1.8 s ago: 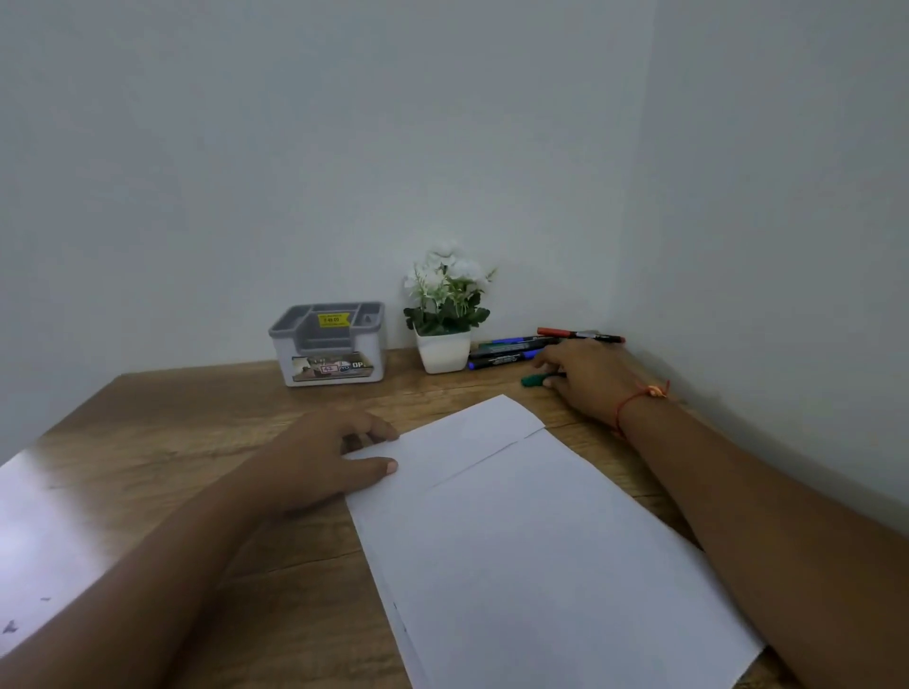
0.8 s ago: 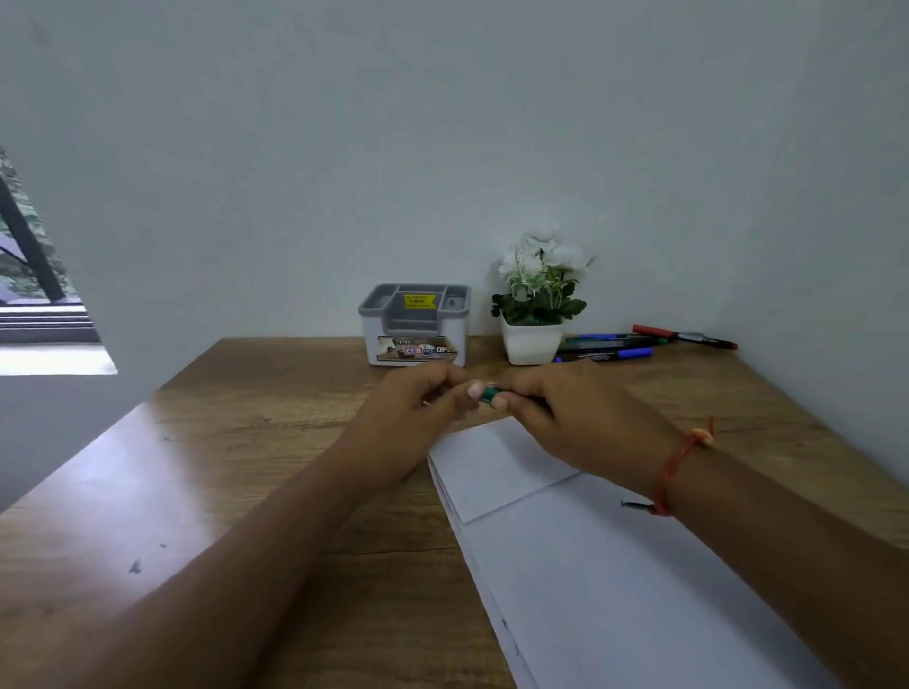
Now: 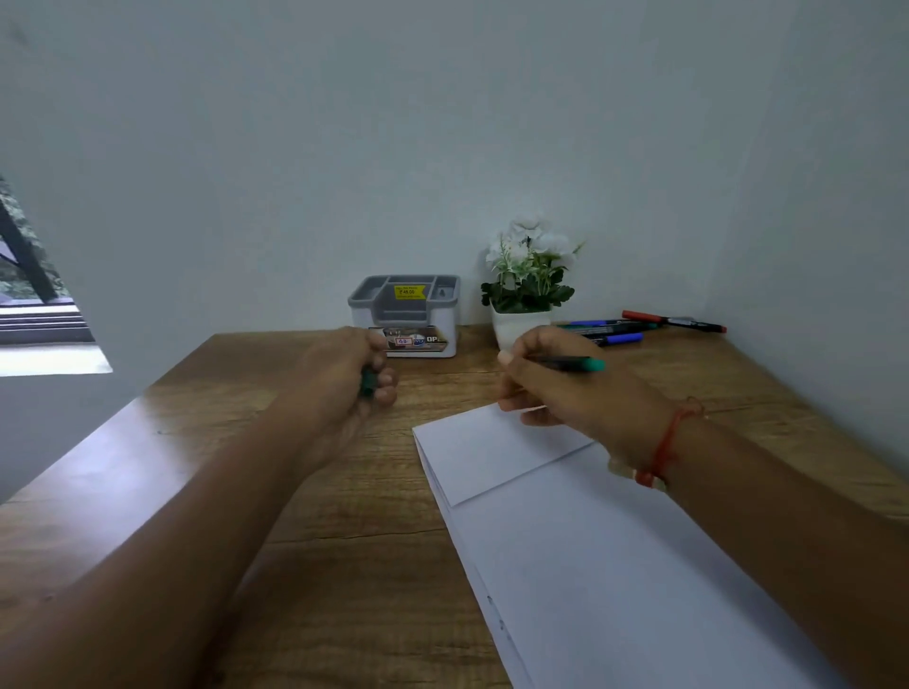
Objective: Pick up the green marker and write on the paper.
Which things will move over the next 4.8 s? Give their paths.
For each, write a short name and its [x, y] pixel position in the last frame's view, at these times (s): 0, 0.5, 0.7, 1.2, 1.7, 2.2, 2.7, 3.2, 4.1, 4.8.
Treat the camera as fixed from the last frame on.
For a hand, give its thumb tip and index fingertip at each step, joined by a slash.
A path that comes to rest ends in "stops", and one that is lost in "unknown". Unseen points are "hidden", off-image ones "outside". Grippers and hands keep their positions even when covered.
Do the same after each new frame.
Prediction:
green marker: [557, 364] [530, 435] [513, 397] [500, 407] [479, 408] [471, 412] [470, 411] [463, 382] [462, 402] [464, 394]
green marker cap: [368, 382] [391, 426] [391, 428] [382, 423] stops
left hand: [375, 354]/[385, 344] [427, 463]/[435, 441] [426, 466]/[437, 446] [411, 454]/[430, 442] [402, 450]/[423, 444] [399, 450]/[423, 444] [400, 452]/[423, 447] [399, 455]/[413, 443] [401, 452]/[422, 446] [401, 451]/[421, 445]
right hand: [503, 359]/[505, 372] [484, 471]/[488, 422] [458, 393]/[452, 386] [442, 429]/[436, 435] [435, 446]/[431, 451] [423, 448]/[425, 450] [424, 451]/[426, 457] [411, 423]/[414, 426] [421, 441]/[421, 450] [421, 433]/[425, 447]

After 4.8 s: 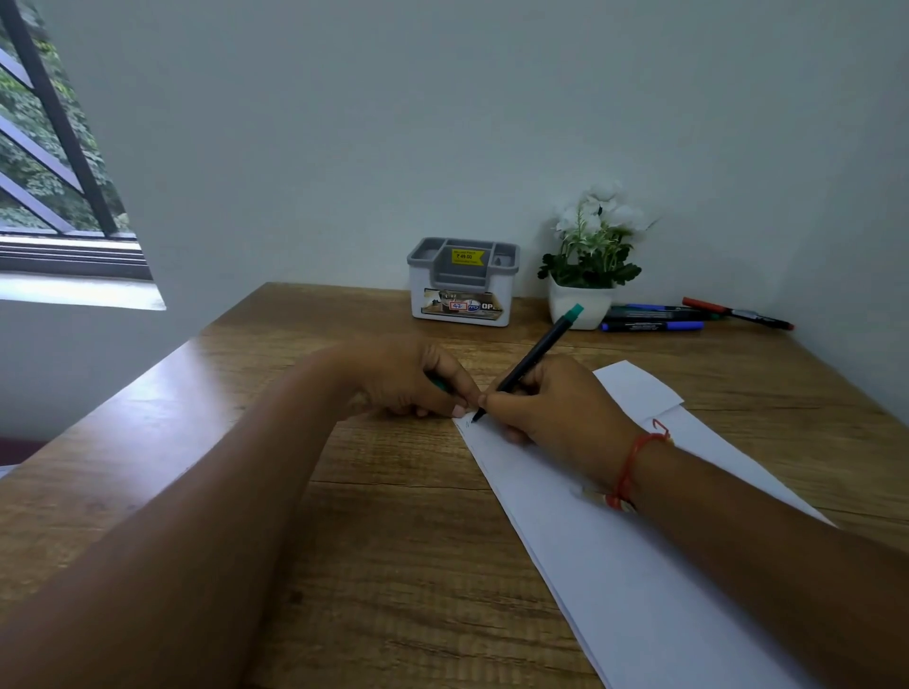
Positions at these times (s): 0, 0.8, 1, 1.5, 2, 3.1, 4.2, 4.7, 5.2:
green marker: [530, 361] [534, 365] [542, 358] [540, 372] [539, 369] [545, 368] [543, 352] stops
right hand: [483, 395]/[485, 410] [485, 399]/[481, 405] [493, 384]/[487, 394] [492, 400]/[482, 401] [494, 398]/[491, 407] [497, 396]/[493, 403] [497, 379]/[508, 399] stops

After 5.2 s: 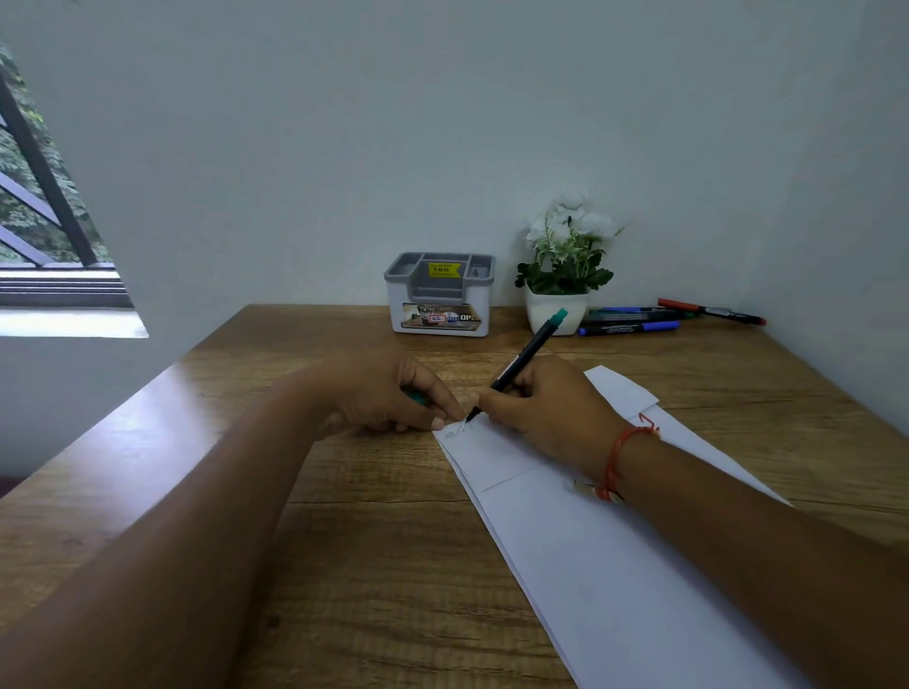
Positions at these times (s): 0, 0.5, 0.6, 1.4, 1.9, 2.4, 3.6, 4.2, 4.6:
green marker: [518, 364] [523, 360] [527, 359] [552, 342] [548, 328] [531, 336] [529, 316] [372, 226] [394, 261]
green marker cap: [416, 396] [417, 396] [416, 397] [404, 367] [427, 326] [434, 330] [469, 303] [346, 202] [384, 239]
left hand: [441, 424]/[460, 417] [441, 424]/[461, 418] [441, 425]/[461, 419] [440, 331]/[448, 350] [437, 319]/[443, 308] [433, 305]/[446, 305] [448, 288]/[464, 281] [360, 201]/[352, 197] [392, 234]/[381, 222]
right hand: [471, 392]/[486, 412] [476, 388]/[487, 404] [483, 390]/[491, 400] [505, 352]/[508, 353] [522, 326]/[516, 321] [516, 326]/[495, 320] [530, 306]/[516, 310] [511, 342]/[520, 342] [501, 358]/[513, 362]

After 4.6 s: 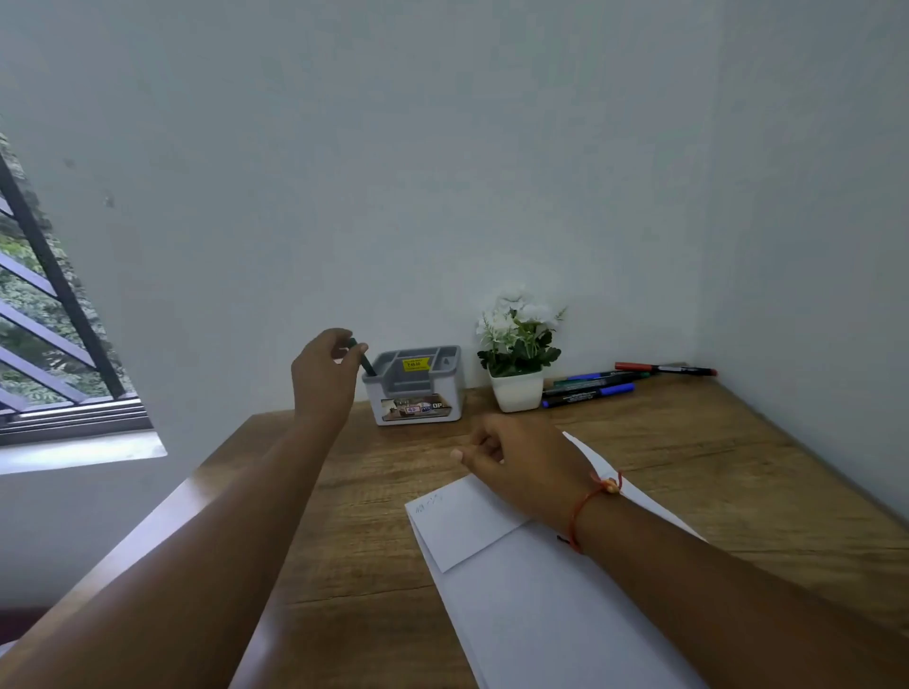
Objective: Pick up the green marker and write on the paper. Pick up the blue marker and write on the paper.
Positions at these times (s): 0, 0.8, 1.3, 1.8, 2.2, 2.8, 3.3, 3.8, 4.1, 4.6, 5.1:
blue marker: [588, 395] [588, 395] [580, 404] [552, 393] [503, 392] [531, 421] [536, 424] [527, 429] [505, 432] [503, 438] [497, 461]
blue marker cap: [616, 389] hidden hidden hidden [478, 419] [486, 434] [479, 436] [427, 448] [422, 473] [427, 473] [426, 490]
left hand: [360, 346]/[351, 337] [458, 451]/[454, 448] [456, 444]/[452, 441] [457, 439]/[454, 439] [466, 435]/[465, 413] [490, 448]/[488, 427] [477, 447]/[488, 428] [441, 456]/[449, 457] [440, 502]/[445, 484] [436, 509]/[446, 482] [437, 499]/[438, 477]
right hand: [452, 447]/[468, 447] [618, 395]/[610, 390] [591, 404]/[585, 393] [567, 395]/[567, 395] [492, 390]/[503, 395] [491, 403]/[492, 420] [496, 417]/[475, 428] [497, 384]/[476, 446] [467, 453]/[465, 459] [469, 457]/[465, 470] [470, 483]/[464, 492]

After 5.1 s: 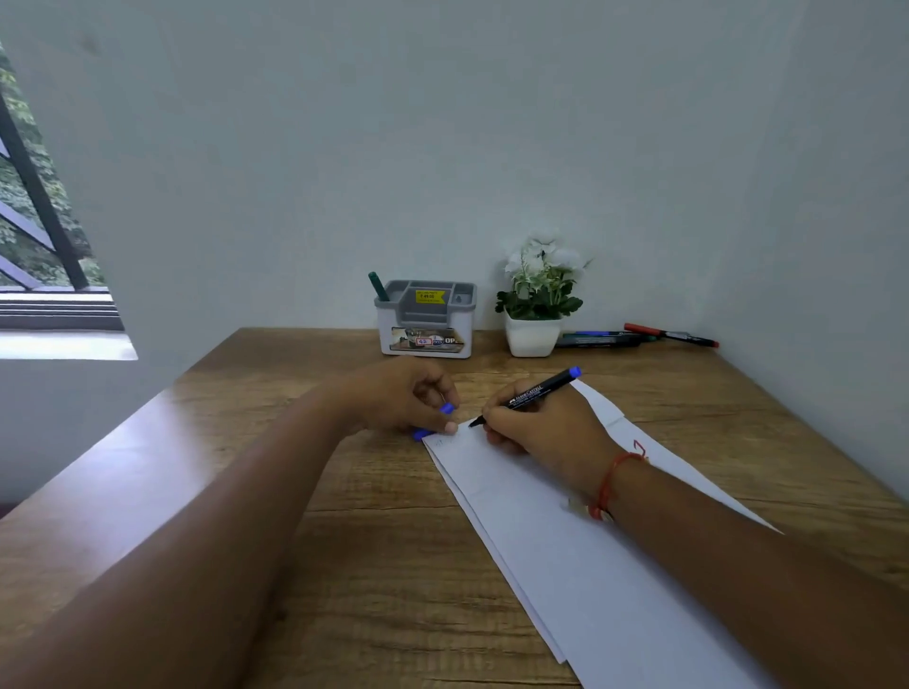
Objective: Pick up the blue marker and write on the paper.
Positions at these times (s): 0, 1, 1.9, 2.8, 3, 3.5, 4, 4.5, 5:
blue marker: [527, 396] [518, 397] [515, 393] [515, 384] [514, 387] [514, 384] [522, 391] [523, 395] [530, 389]
left hand: [459, 428]/[459, 407] [455, 436]/[471, 421] stops

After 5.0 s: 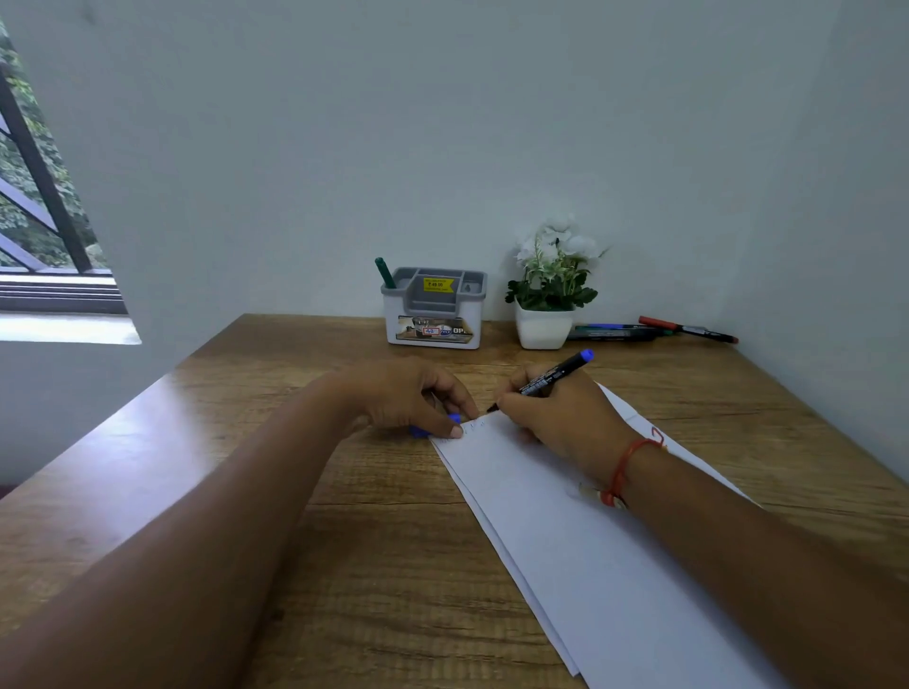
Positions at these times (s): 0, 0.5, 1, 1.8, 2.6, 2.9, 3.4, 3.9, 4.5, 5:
blue marker: [541, 382] [539, 386] [542, 383] [549, 384] [543, 376] [545, 377] [545, 377] [534, 368] [544, 368] [553, 367]
blue marker cap: [438, 425] [437, 424] [437, 426] [438, 424] [453, 417] stops
left hand: [462, 429]/[480, 414] [463, 429]/[480, 415] [461, 428]/[480, 413] [470, 429]/[487, 409] [480, 438]/[497, 410] stops
right hand: [505, 399]/[498, 402] [502, 407]/[496, 402] [511, 404]/[508, 404] [515, 401]/[511, 405] [513, 395]/[515, 405] [514, 396]/[515, 402] [513, 399]/[515, 411] [510, 397]/[517, 406] [517, 394]/[519, 404] [517, 379]/[520, 398]

